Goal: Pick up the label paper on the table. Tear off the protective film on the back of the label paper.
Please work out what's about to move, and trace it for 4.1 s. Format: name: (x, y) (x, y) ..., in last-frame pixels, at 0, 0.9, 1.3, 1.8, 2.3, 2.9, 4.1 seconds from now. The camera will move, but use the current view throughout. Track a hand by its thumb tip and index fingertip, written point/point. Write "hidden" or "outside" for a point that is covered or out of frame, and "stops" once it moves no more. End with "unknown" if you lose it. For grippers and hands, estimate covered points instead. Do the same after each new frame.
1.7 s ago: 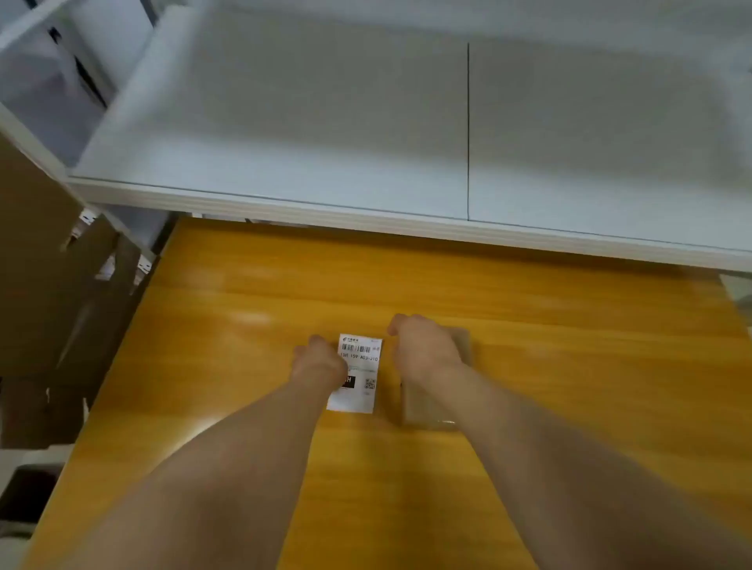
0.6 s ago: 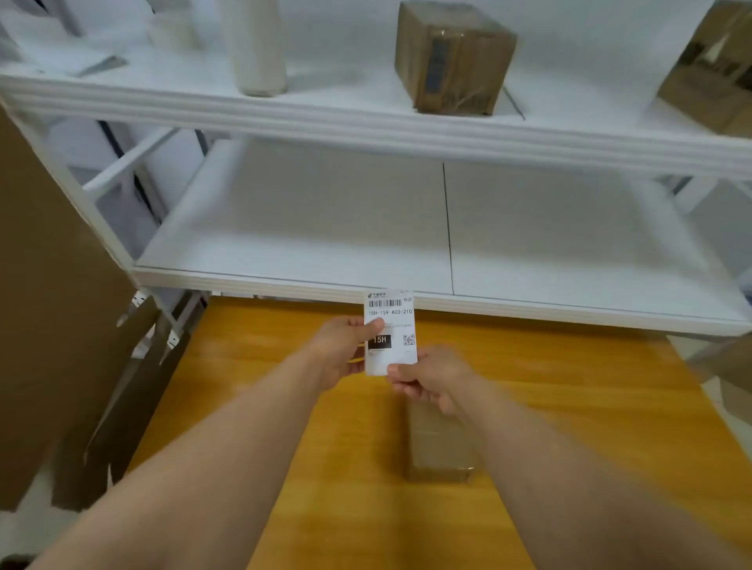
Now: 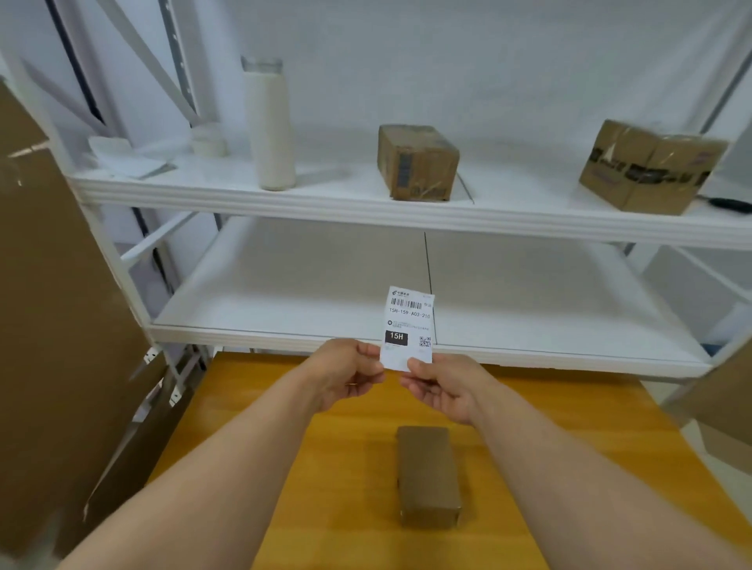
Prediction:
white printed shipping label: (408, 329) (461, 318) (456, 318) (445, 307) (440, 319) (438, 317) (442, 324)
left hand: (379, 370)/(387, 357) (441, 347)/(438, 358) (441, 331)/(439, 359) (459, 330)/(463, 351) (459, 329)/(464, 354) (449, 335)/(462, 349) (447, 329)/(458, 338)
right hand: (405, 369)/(406, 364) (462, 358)/(460, 362) (501, 350)/(500, 368) (469, 336)/(463, 329) (465, 342)/(458, 338) (463, 336)/(456, 331) (464, 328)/(459, 326)

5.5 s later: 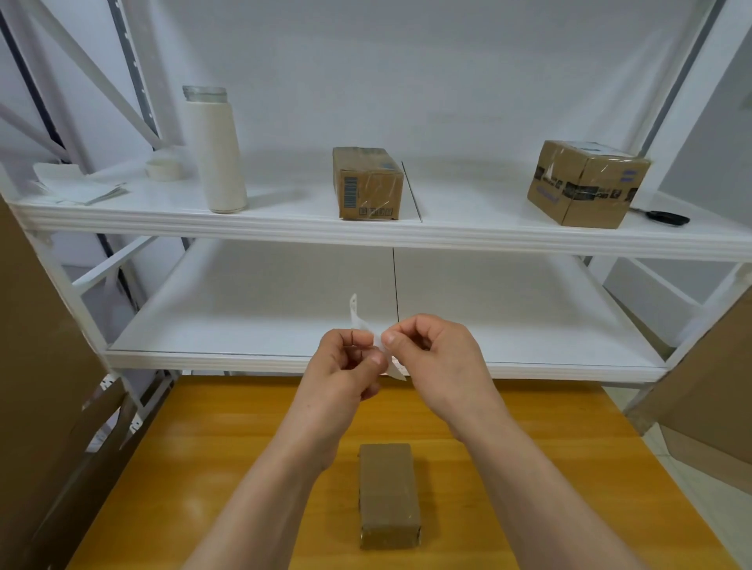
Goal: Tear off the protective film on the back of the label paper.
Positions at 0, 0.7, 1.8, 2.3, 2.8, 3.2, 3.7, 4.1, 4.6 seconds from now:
white printed shipping label: (370, 333) (369, 335) (373, 336) (371, 330) (384, 318) (366, 330) (364, 332) (364, 332) (374, 323)
glossy white backing film: hidden hidden (356, 330) (354, 323) (345, 337) (339, 347) (338, 348) (339, 357) (338, 357)
left hand: (381, 354)/(378, 343) (363, 357)/(368, 357) (361, 344)/(369, 341) (366, 334)/(374, 332) (348, 347)/(351, 333) (347, 349)/(349, 336) (353, 351)/(325, 320) (353, 345)/(350, 333) (345, 352)/(329, 336)
right hand: (387, 331)/(384, 342) (373, 340)/(372, 350) (377, 335)/(375, 343) (373, 334)/(371, 337) (369, 337)/(367, 343) (373, 336)/(369, 343) (348, 350)/(355, 343) (365, 344)/(365, 351) (385, 330)/(383, 335)

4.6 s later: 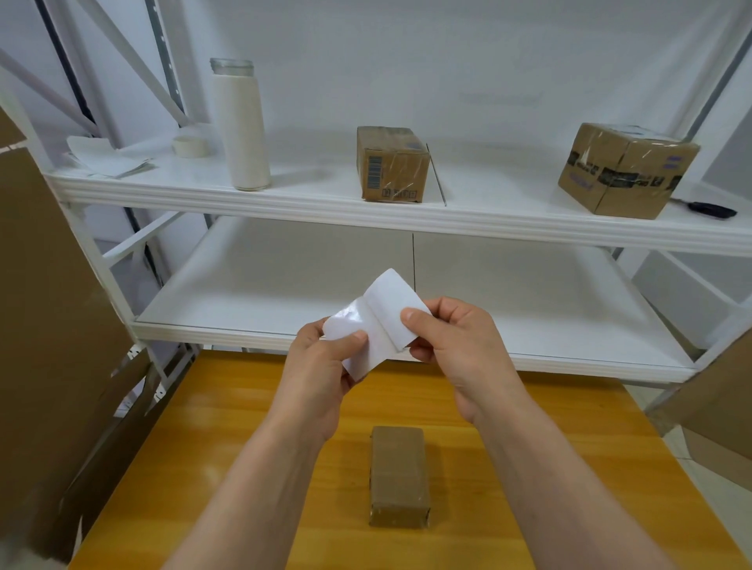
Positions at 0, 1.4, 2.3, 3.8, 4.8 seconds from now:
white printed shipping label: (395, 306) (381, 311) (374, 288) (399, 287) (392, 285)
glossy white backing film: (357, 337) (356, 363) (339, 340) (367, 346) (353, 354)
left hand: (365, 333)/(349, 316) (368, 345)/(363, 317) (348, 326)/(347, 309) (363, 326)/(364, 321) (353, 318)/(355, 319)
right hand: (406, 312)/(403, 317) (397, 314)/(393, 311) (389, 289)/(383, 280) (419, 280)/(412, 273) (415, 275)/(407, 269)

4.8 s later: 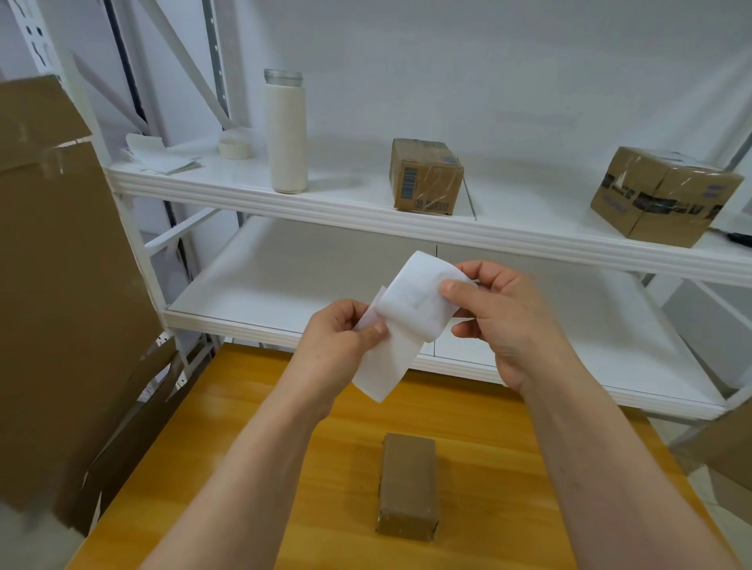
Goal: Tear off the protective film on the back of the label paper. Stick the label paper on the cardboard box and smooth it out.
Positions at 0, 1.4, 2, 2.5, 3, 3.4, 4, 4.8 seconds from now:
white printed shipping label: (423, 293) (391, 300) (365, 310) (368, 323) (365, 336) (374, 329) (389, 327) (414, 313)
glossy white backing film: (383, 355) (361, 375) (331, 386) (302, 425) (336, 469) stops
left hand: (382, 321)/(384, 323) (348, 339)/(346, 337) (315, 350)/(316, 357) (286, 396)/(281, 404) (299, 383)/(279, 384) (347, 314)/(354, 315) (376, 334)/(391, 309) (392, 330)/(396, 285)
right hand: (447, 284)/(440, 278) (413, 292)/(410, 284) (385, 304)/(385, 296) (372, 323)/(374, 315) (371, 336)/(370, 327) (384, 333)/(378, 334) (401, 336)/(390, 336) (433, 324)/(433, 327)

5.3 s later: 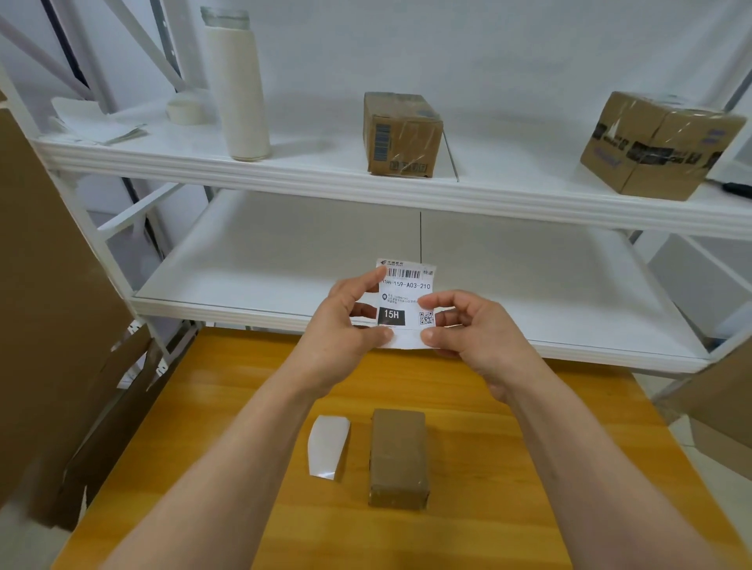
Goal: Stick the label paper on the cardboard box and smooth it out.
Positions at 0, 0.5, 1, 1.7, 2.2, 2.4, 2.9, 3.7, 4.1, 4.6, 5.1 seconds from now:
white printed shipping label: (404, 304) (408, 373) (403, 424) (403, 446) stops
left hand: (391, 332)/(387, 267) (387, 380)/(390, 347) (380, 432)/(388, 410) (380, 448)/(387, 426) (379, 449)/(384, 428) (378, 449)/(384, 428) (378, 450)/(384, 429) (383, 443)/(394, 432) (384, 445)/(395, 420) stops
right hand: (422, 339)/(419, 306) (423, 401)/(421, 367) (416, 449)/(414, 420) (417, 469)/(411, 443) (417, 467)/(412, 441) (416, 466)/(410, 441) (416, 467)/(410, 443) (417, 469)/(408, 445) (416, 470)/(406, 444) stops

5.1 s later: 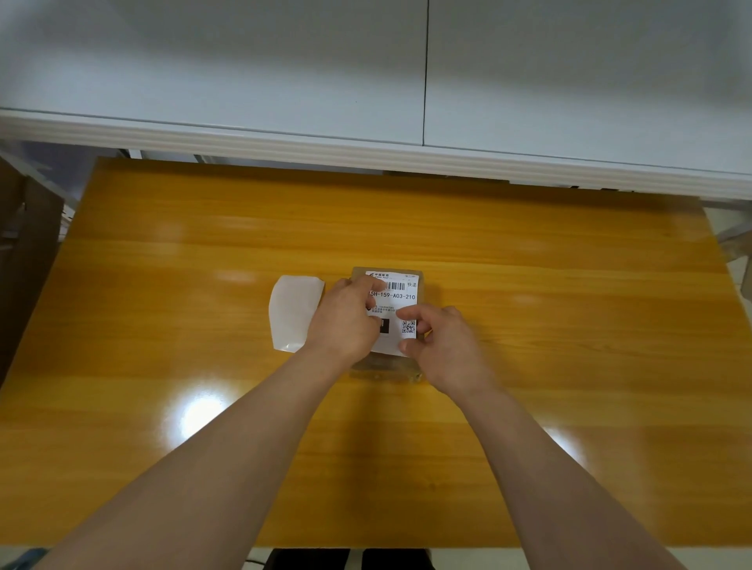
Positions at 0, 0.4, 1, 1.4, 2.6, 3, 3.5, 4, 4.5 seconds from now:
white printed shipping label: (392, 314) (389, 316) (388, 318) (388, 318) (386, 319) (385, 322) (382, 326) stops
left hand: (372, 316)/(381, 282) (373, 341)/(379, 284) (372, 353)/(381, 288) (369, 315)/(383, 289) (372, 321)/(350, 269) (370, 303)/(355, 271) (368, 283)/(352, 277) (382, 315)/(362, 258) (389, 310)/(374, 271)
right hand: (403, 341)/(398, 310) (404, 354)/(400, 309) (398, 338)/(394, 307) (399, 322)/(396, 288) (376, 308)/(379, 260) (375, 291)/(374, 267) (376, 273)/(373, 271) (376, 318)/(387, 266) (388, 299)/(384, 270)

